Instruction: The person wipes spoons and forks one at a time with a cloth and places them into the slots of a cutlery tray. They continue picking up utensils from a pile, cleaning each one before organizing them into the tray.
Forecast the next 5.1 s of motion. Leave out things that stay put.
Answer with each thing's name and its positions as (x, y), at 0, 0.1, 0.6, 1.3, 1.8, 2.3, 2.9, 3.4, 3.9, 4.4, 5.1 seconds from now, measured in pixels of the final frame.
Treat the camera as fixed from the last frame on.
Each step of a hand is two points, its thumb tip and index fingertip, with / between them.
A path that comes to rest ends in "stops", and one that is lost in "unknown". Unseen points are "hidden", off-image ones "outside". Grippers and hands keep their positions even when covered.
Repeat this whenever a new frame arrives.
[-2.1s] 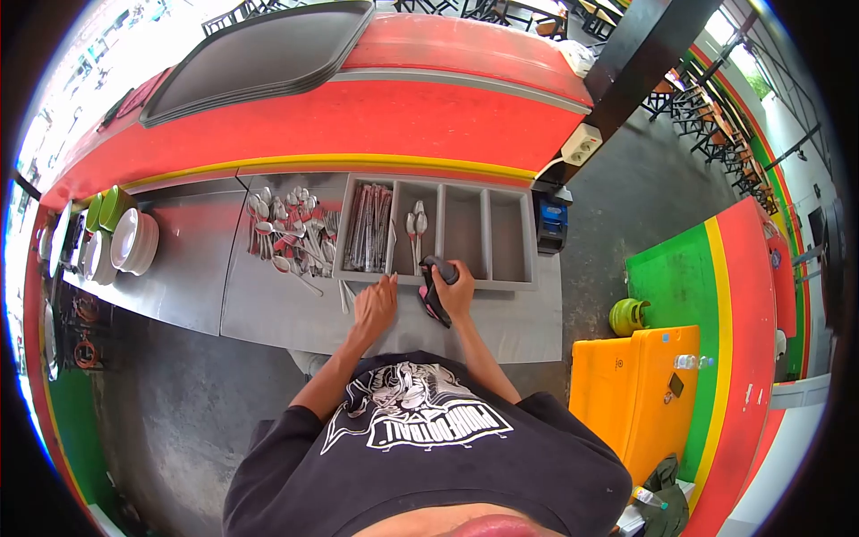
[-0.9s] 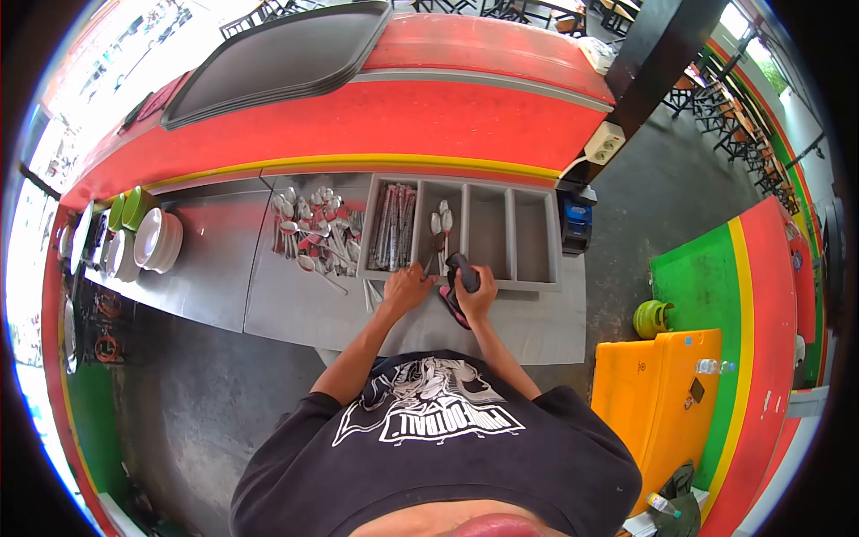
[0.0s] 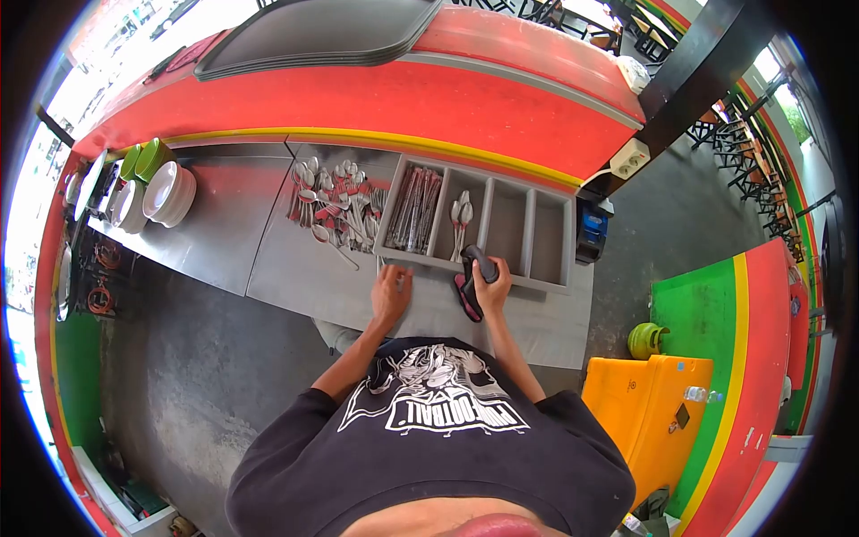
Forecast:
dark gray and pink cloth: (472, 279) (472, 279) (473, 278) (454, 286) (513, 269) (461, 290) (537, 296) (523, 330) (514, 322) (476, 289) (483, 284)
metal fork: (378, 266) (378, 266) (374, 262) (445, 298) (470, 295) (480, 280) (485, 285) (469, 272) (474, 280) (465, 316) (462, 301)
left hand: (409, 271)/(401, 273) (388, 278)/(376, 273) (374, 267)/(375, 276) (441, 312)/(440, 310) (444, 316)/(440, 321) (459, 315)/(455, 315) (457, 304)/(448, 321) (468, 300)/(462, 322) (463, 308)/(450, 330) (461, 334)/(457, 334) (460, 311)/(453, 327)
right hand: (478, 261)/(488, 261) (477, 260)/(487, 260) (479, 259)/(489, 260) (457, 284)/(463, 276) (520, 263)/(529, 261) (466, 295)/(471, 282) (550, 293)/(554, 292) (528, 330)/(537, 329) (523, 316)/(527, 319) (480, 283)/(489, 280) (488, 279)/(498, 275)

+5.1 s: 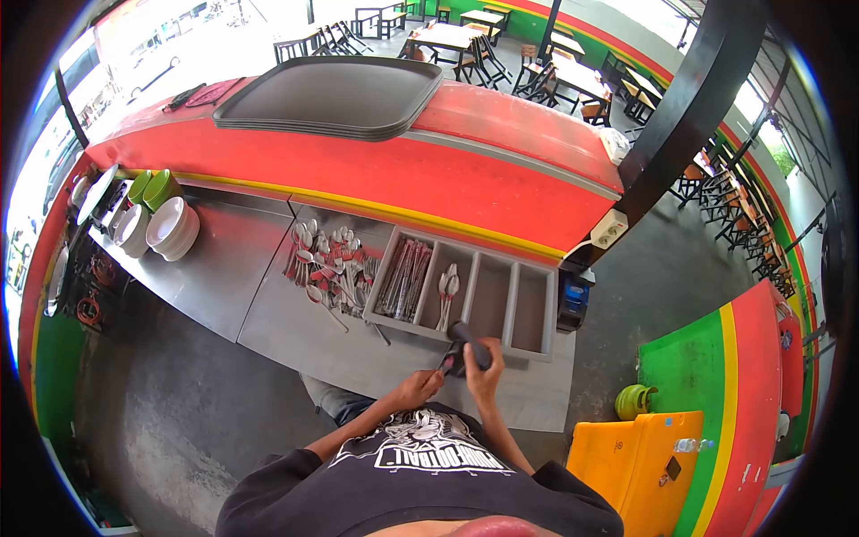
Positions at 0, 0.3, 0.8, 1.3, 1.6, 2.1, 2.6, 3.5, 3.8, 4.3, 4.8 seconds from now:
dark gray and pink cloth: (464, 350) (458, 356) (481, 345) (453, 376) (458, 376) (465, 381) (466, 381) (446, 381) (446, 380) (438, 373) (420, 349)
metal fork: (444, 367) (445, 371) (457, 357) (459, 340) (467, 339) (470, 340) (469, 334) (483, 299) stops
metal spoon: (381, 334) (381, 334) (381, 334) (381, 334) (381, 334) (381, 334) (381, 334) (381, 334) (376, 327) (342, 325) (392, 314)
left hand: (441, 375)/(434, 390) (442, 383)/(435, 393) (442, 378)/(433, 393) (442, 370)/(437, 372) (450, 372)/(447, 367) (467, 354)/(463, 370) (468, 345)/(465, 365) (392, 339)/(378, 335) (382, 334)/(376, 335) (359, 334)/(360, 338) (397, 350)/(399, 350)
right hand: (469, 346)/(478, 343) (461, 343)/(470, 338) (495, 339)/(502, 328) (450, 359)/(450, 360) (458, 353)/(457, 356) (470, 348)/(464, 354) (473, 350)/(467, 356) (444, 359)/(443, 358) (445, 363)/(450, 357) (440, 363)/(442, 352) (436, 345)/(436, 330)

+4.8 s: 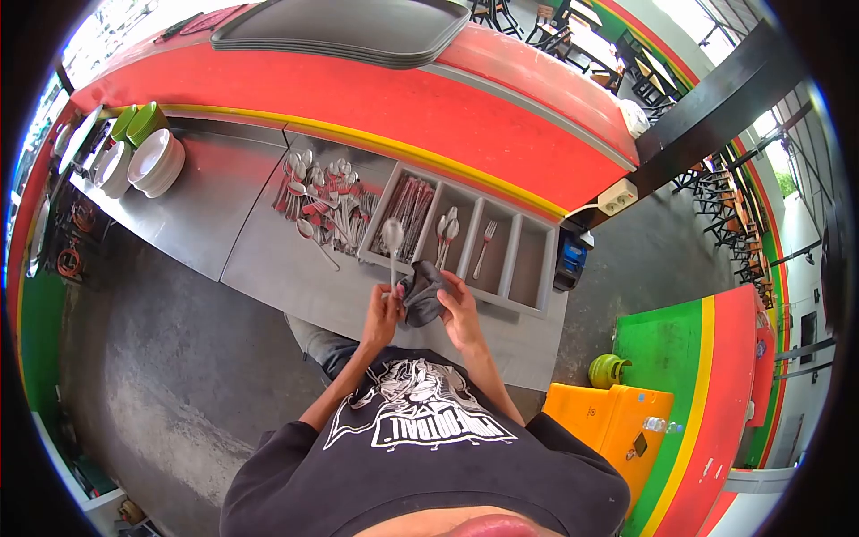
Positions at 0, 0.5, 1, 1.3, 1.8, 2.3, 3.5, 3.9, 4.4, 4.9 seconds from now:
dark gray and pink cloth: (423, 294) (420, 291) (434, 294) (436, 291) (444, 287) (422, 295) (440, 285) (433, 297) (441, 293) (440, 287)
metal spoon: (393, 254) (417, 260) (431, 283) (422, 304) (425, 305) (418, 275) (412, 282) (424, 300) (424, 313) (417, 309)
left hand: (396, 293)/(397, 294) (408, 303)/(408, 303) (419, 323)/(414, 322) (416, 327)/(411, 324) (415, 330)/(412, 330) (410, 311)/(409, 312) (406, 313)/(409, 314) (418, 324)/(416, 324) stops
right hand: (441, 291)/(440, 274) (415, 302)/(422, 279) (431, 287)/(439, 276) (433, 287)/(443, 275) (446, 276)/(455, 267) (417, 294)/(429, 278) (441, 280)/(452, 269) (431, 290)/(442, 278) (441, 280)/(452, 269) (438, 274)/(453, 264)

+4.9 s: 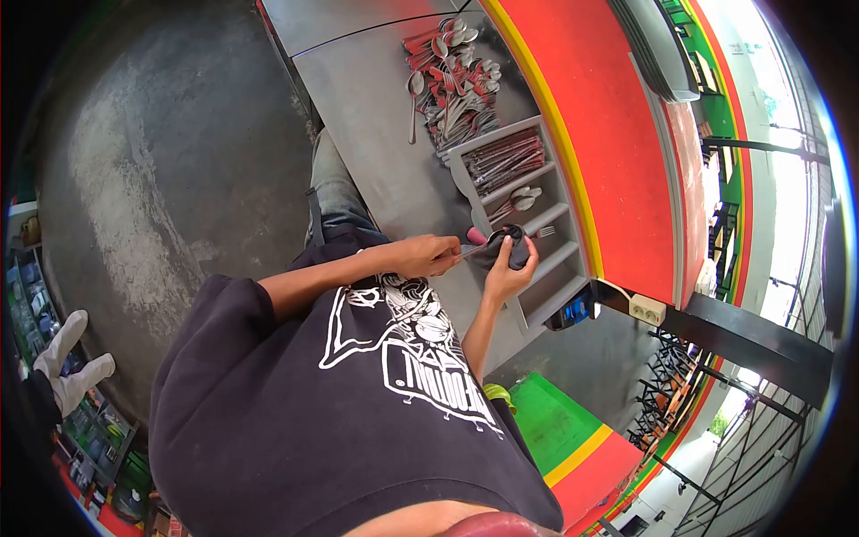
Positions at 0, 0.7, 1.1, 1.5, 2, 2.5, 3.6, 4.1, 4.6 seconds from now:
dark gray and pink cloth: (499, 247) (486, 244) (493, 246) (502, 250) (483, 253) (487, 250) (503, 256) (524, 266) (511, 260)
metal spoon: (476, 251) (472, 246) (476, 249) (484, 254) (489, 222) (477, 248) (496, 258) (506, 257) (496, 246)
left hand: (457, 261)/(452, 259) (456, 257)/(450, 255) (455, 261)/(451, 259) (456, 264)/(455, 260) (449, 233)/(447, 239) (466, 244)/(448, 262) (469, 253)/(441, 268) (470, 255)/(444, 270) (467, 243)/(447, 263)
right hand: (510, 237)/(525, 240) (489, 237)/(504, 235) (495, 239)/(511, 239) (513, 241)/(527, 246) (494, 250)/(508, 249) (492, 245)/(504, 248) (525, 255)/(530, 259) (547, 269)/(546, 272) (538, 265)/(537, 266)

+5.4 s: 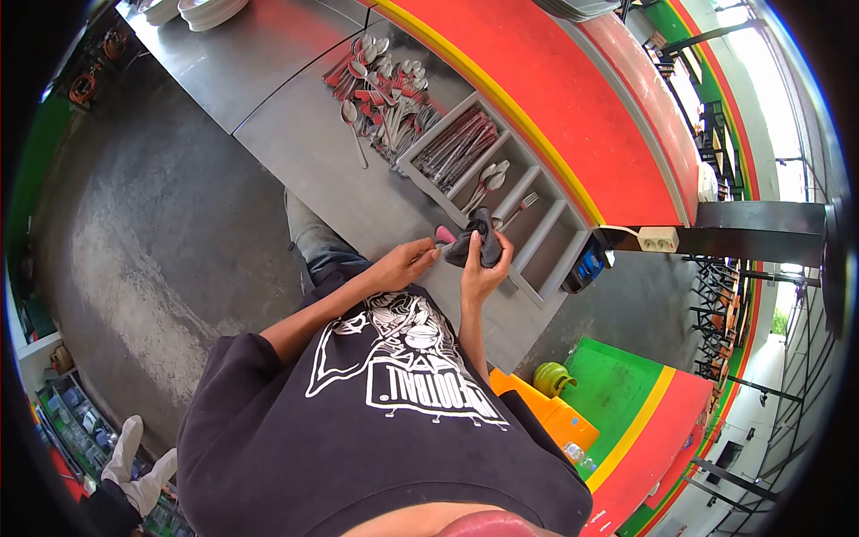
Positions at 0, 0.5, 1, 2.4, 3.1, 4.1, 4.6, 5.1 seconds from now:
dark gray and pink cloth: (474, 242) (471, 234) (495, 234) (462, 243) (462, 245) (457, 239) stops
metal spoon: (462, 240) (451, 241) (455, 213) (462, 204) (491, 183) stops
left hand: (436, 254)/(429, 263) (435, 253)/(427, 261) (428, 238)/(426, 249) (450, 221)/(444, 229) (453, 220)/(444, 231) (412, 207)/(409, 217) (394, 213)/(393, 220) (370, 164)/(355, 160)
right hand: (476, 234)/(491, 235) (478, 225)/(494, 225) (511, 225)/(523, 230) (469, 229)/(477, 226) (473, 230)/(482, 230) (467, 228)/(476, 227) stops

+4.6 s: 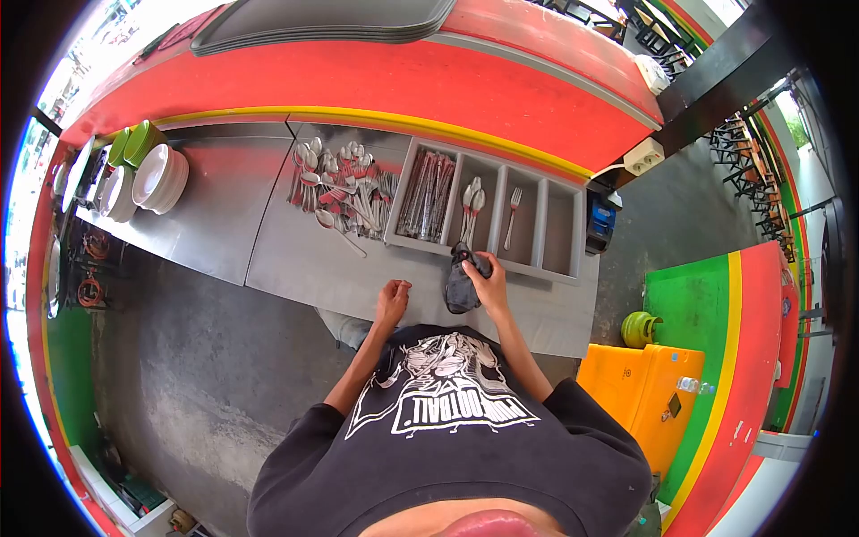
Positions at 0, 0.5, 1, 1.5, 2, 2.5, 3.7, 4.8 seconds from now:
dark gray and pink cloth: (463, 279) (465, 279) (470, 280) (478, 274) (463, 278) (479, 273) stops
metal spoon: (338, 231) (338, 231) (344, 233) (335, 234) (448, 225) (475, 258) (460, 286) (465, 293)
left hand: (406, 281)/(409, 286) (365, 252)/(350, 256) (360, 258)/(351, 260) (345, 258)/(345, 260) (440, 270)/(439, 267) (455, 293)/(454, 289) (455, 293)/(442, 316) (463, 306)/(456, 312)
right hand: (465, 264)/(473, 257) (466, 265)/(474, 259) (472, 265)/(479, 258) (484, 262)/(490, 255) (459, 270)/(471, 253) (483, 257)/(487, 253) (478, 260)/(485, 251) (480, 264)/(487, 253)

